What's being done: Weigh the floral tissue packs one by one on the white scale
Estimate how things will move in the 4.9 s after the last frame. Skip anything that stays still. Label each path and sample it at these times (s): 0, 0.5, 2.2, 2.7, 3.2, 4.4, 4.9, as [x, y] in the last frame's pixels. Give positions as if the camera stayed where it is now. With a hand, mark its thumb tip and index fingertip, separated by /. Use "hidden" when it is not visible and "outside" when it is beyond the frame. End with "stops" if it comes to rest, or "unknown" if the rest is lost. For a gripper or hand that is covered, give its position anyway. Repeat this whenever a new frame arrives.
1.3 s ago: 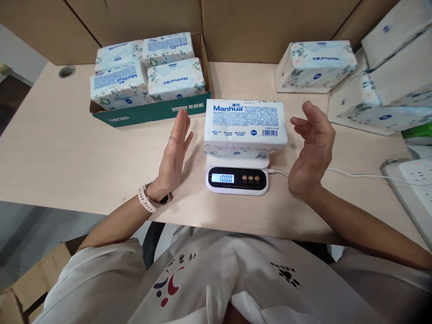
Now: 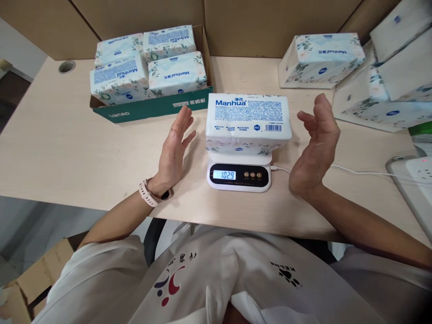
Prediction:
floral tissue pack: [321, 60] [321, 60] [321, 60] [304, 61] [304, 61] [249, 119] [249, 119]
left hand: [169, 131]/[190, 106] [169, 131]/[191, 107] [137, 40]/[111, 8] [255, 31]/[255, 36] [299, 7]/[299, 33] [167, 142]/[186, 114] [170, 134]/[187, 127]
right hand: [317, 147]/[318, 103] [317, 150]/[318, 105] [236, 38]/[233, 43] [320, 40]/[314, 41] unknown

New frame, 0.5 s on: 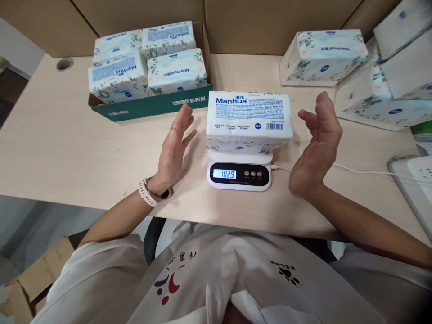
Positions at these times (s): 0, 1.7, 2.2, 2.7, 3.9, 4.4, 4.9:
floral tissue pack: [323, 59] [323, 59] [304, 61] [305, 61] [250, 119] stops
left hand: [169, 131]/[191, 106] [136, 38]/[110, 5] [257, 29]/[256, 34] [301, 4]/[301, 30] [167, 142]/[186, 113] [170, 133]/[187, 126] [173, 134]/[187, 126]
right hand: [319, 150]/[320, 104] [237, 36]/[234, 41] [322, 38]/[316, 39] unknown

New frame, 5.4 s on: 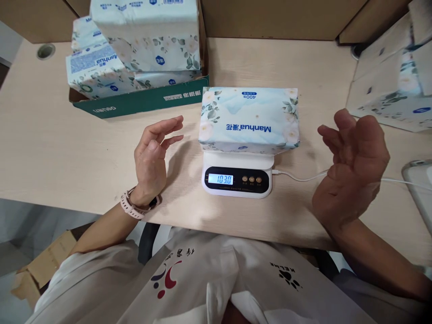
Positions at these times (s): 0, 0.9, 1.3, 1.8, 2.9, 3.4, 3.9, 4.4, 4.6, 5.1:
floral tissue pack: [250, 119] [250, 119] [250, 119] [245, 124] [49, 29] stops
floral tissue pack: [424, 68] [424, 68] [424, 68] [424, 68] [424, 68] [400, 56] [370, 40] [245, 121] [248, 124] [248, 124]
left hand: [155, 139]/[175, 126] [153, 140]/[173, 124] [160, 141]/[177, 121] [188, 147]/[197, 103] unknown
right hand: [351, 184]/[368, 120] [323, 186]/[376, 126] [324, 180]/[360, 124] [290, 149]/[298, 107] unknown

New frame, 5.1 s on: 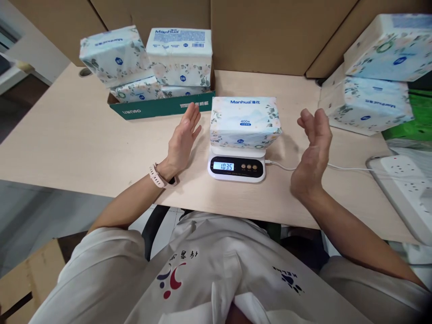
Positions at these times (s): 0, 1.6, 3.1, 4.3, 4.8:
floral tissue pack: [371, 104] [371, 104] [371, 104] [371, 104] [348, 104]
right hand: [307, 155]/[318, 111] [313, 156]/[322, 112] [280, 154]/[291, 116] [236, 33]/outside [357, 93]/[363, 89]

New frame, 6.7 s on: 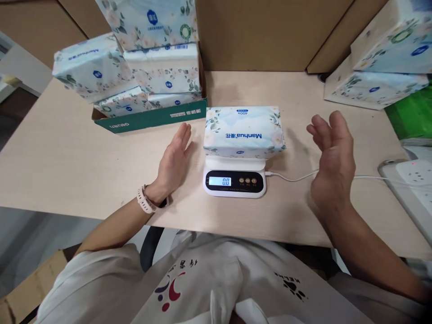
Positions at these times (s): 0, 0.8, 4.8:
floral tissue pack: [395, 38] [395, 38] [406, 22]
left hand: [179, 132]/[193, 120] [176, 130]/[195, 126] outside
right hand: [327, 149]/[334, 108] [315, 158]/[316, 123] outside

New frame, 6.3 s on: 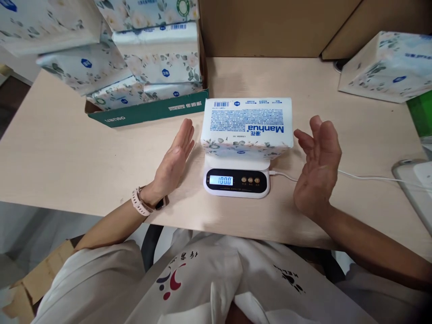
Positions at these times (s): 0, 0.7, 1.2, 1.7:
right hand: [310, 167]/[323, 122] [314, 171]/[325, 125] [308, 172]/[324, 125] [280, 176]/[304, 129]

